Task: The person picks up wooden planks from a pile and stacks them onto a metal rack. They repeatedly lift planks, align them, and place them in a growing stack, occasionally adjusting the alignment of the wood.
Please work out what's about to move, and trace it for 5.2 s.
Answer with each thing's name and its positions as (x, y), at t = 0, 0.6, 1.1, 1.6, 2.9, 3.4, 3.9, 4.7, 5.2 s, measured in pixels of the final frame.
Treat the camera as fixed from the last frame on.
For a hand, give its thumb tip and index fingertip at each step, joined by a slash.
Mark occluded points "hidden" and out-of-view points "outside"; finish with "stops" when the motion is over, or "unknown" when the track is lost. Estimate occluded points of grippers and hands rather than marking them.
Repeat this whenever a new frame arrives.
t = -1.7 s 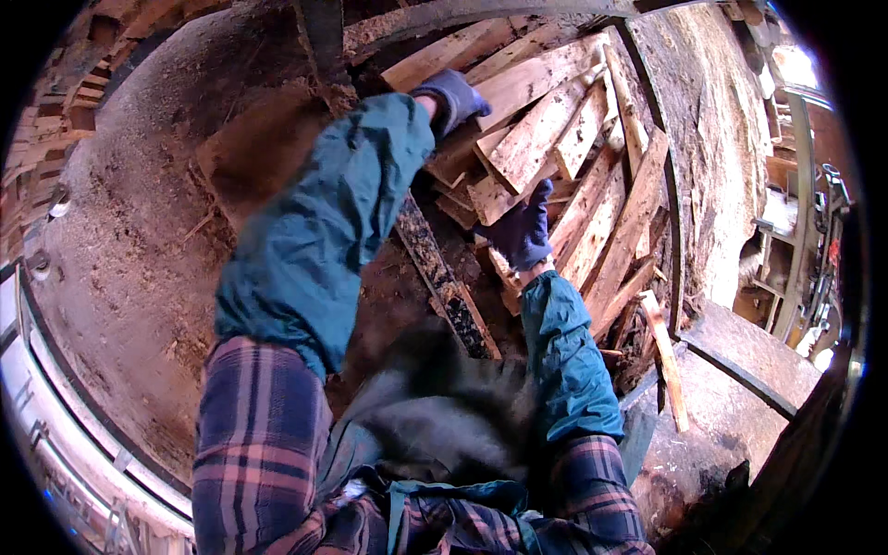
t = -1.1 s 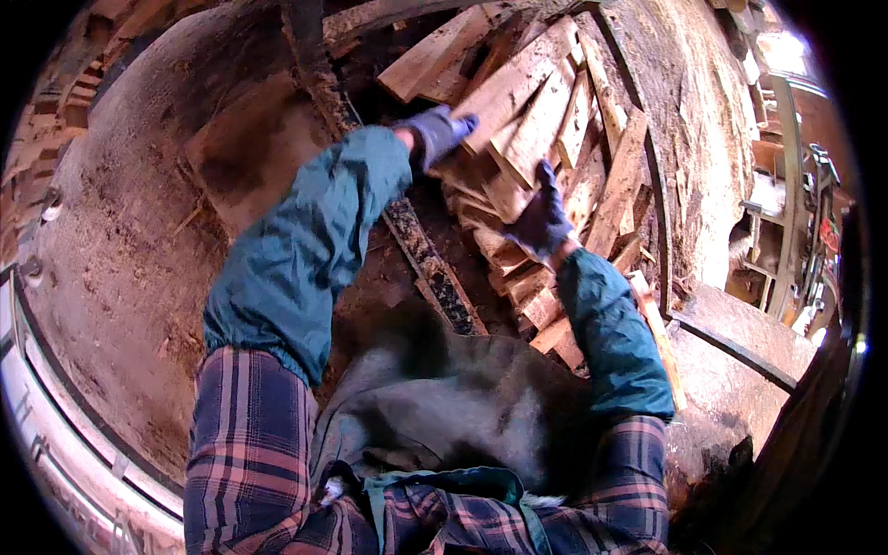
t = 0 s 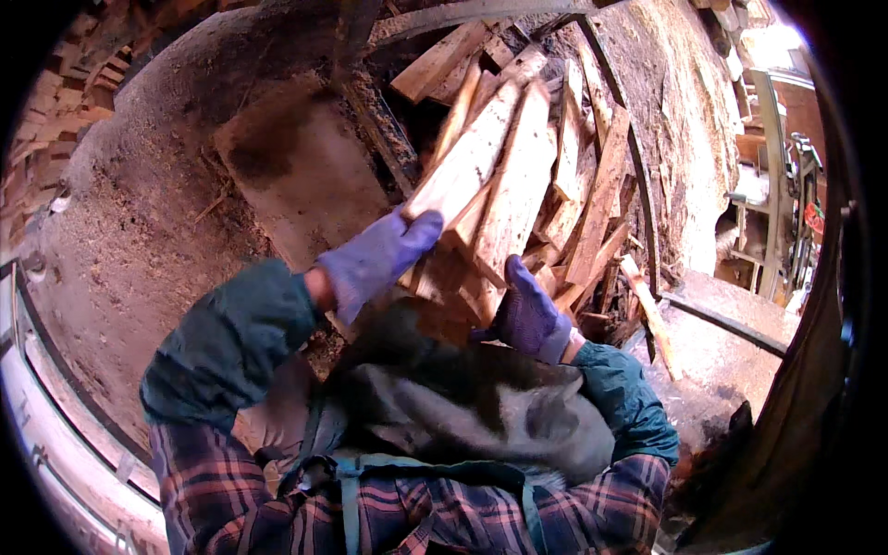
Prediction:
left hand: (449, 214)/(453, 212) (406, 189)/(418, 209) (421, 158)/(434, 162) (447, 217)/(418, 176) unknown
right hand: (520, 257)/(490, 258) (568, 182)/(582, 163) (567, 210)/(540, 220) (546, 197)/(505, 196) unknown

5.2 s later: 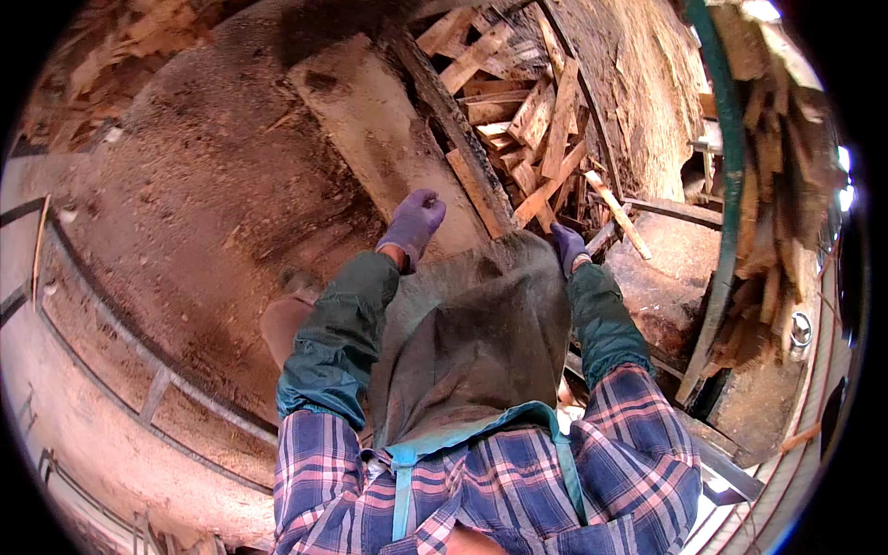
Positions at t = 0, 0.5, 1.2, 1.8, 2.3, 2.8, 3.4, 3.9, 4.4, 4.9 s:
bundle of bark-edged wooden planks: (538, 128) (538, 128) (541, 139) (537, 146) (540, 144) (527, 141) (531, 134) (533, 141) (536, 147) (547, 164)
left hand: (434, 201)/(429, 192) (504, 175)/(506, 167) (509, 126)/(492, 102) (499, 121)/(477, 105) (518, 119)/(492, 94) (497, 111)/(477, 93) (493, 104)/(468, 105) (511, 123)/(497, 122) (525, 130)/(513, 129) (537, 136)/(531, 138)
right hand: (547, 215)/(543, 212) (557, 217)/(562, 221) (544, 153)/(546, 156) (534, 191)/(515, 189) (537, 186)/(535, 180) (531, 175)/(512, 183) (529, 161)/(508, 154) (533, 172)/(515, 166) (566, 198)/(553, 193) (589, 225)/(584, 220)

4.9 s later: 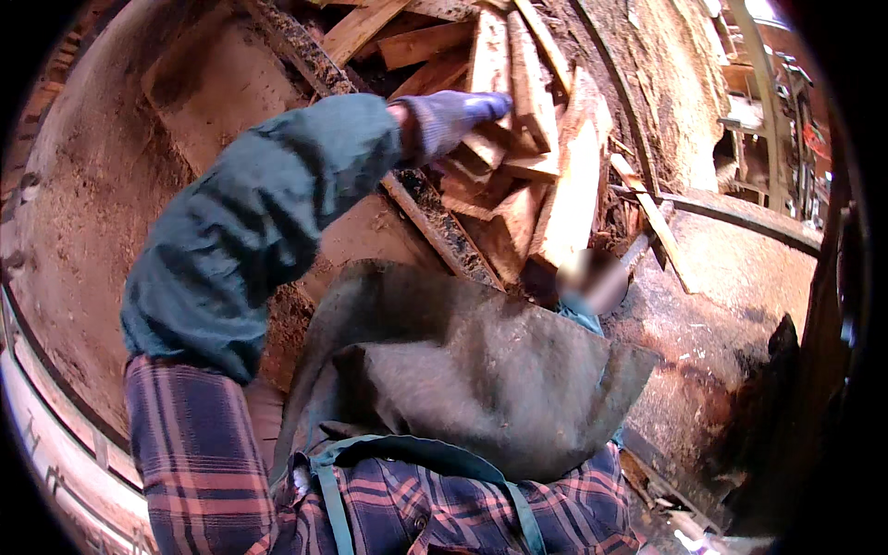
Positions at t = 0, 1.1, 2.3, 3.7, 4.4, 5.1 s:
bundle of bark-edged wooden planks: (534, 160) (450, 182) (506, 147) (402, 234) hidden hidden
left hand: (511, 102)/(506, 112) (308, 223)/(305, 175) (487, 79)/(491, 92) (288, 203)/(373, 197) unknown
right hand: (618, 260)/(610, 249) (589, 189)/(547, 190) (583, 198)/(542, 174) (503, 254)/(476, 234) unknown

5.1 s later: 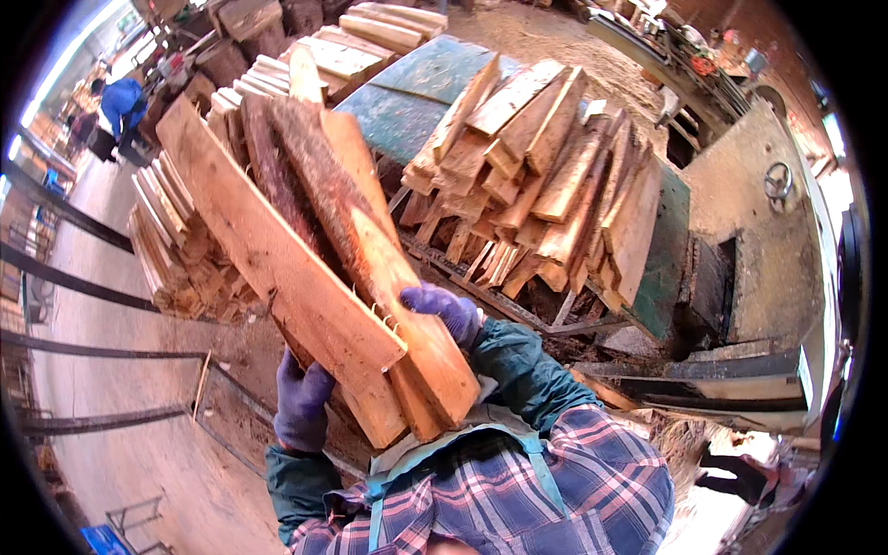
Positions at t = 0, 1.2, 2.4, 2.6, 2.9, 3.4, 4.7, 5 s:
bundle of bark-edged wooden planks: (326, 264) (546, 150) (495, 156) (495, 156) (495, 156) hidden hidden hidden
small bundle of wooden planks: (497, 261) (497, 261) (497, 261) (497, 261) (497, 261) (485, 252) (398, 298) (335, 263)
left hand: (332, 360)/(320, 324) (549, 291)/(570, 270) (541, 365)/(543, 345) (463, 394)/(458, 385) (459, 373)/(455, 367) (482, 276)/(469, 259) (429, 376)/(422, 336) (369, 379)/(360, 344)
right hand: (408, 296)/(385, 287) (574, 183)/(585, 197) (633, 209)/(635, 200) (524, 246)/(522, 229) (488, 296)/(490, 301) (503, 259)/(501, 269) (452, 345)/(439, 343) (426, 316)/(396, 321)

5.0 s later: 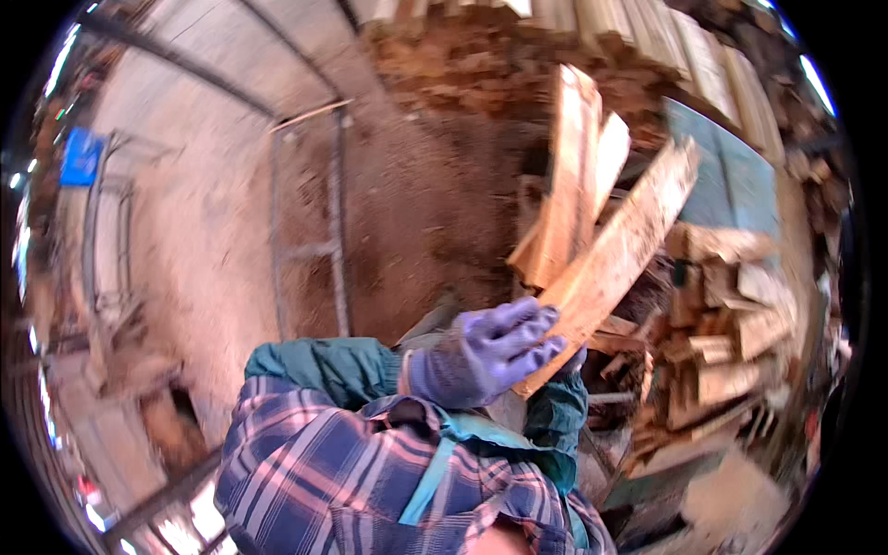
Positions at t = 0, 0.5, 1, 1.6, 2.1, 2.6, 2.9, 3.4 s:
small bundle of wooden planks: (590, 229) (786, 354) (774, 342) (749, 338) (720, 338) (718, 353) (714, 354) (707, 353)
large stack of wooden planks: (708, 382) (708, 382) (708, 382) (697, 402) (709, 398) (707, 403) (711, 399) (701, 397)
left hand: (517, 364)/(551, 337) (686, 409)/(731, 404) (743, 342)/(751, 308) (786, 305)/(781, 280) (790, 337)/(790, 323) (779, 340)/(768, 330) (771, 329)/(766, 316) (757, 323)/(756, 314)
right hand: (569, 327)/(542, 296) (758, 387)/(756, 354) (732, 433)/(728, 424) (692, 454)/(676, 441) (697, 442)/(677, 438) (696, 448)/(687, 427) (696, 451)/(689, 430) (688, 448)/(683, 428)

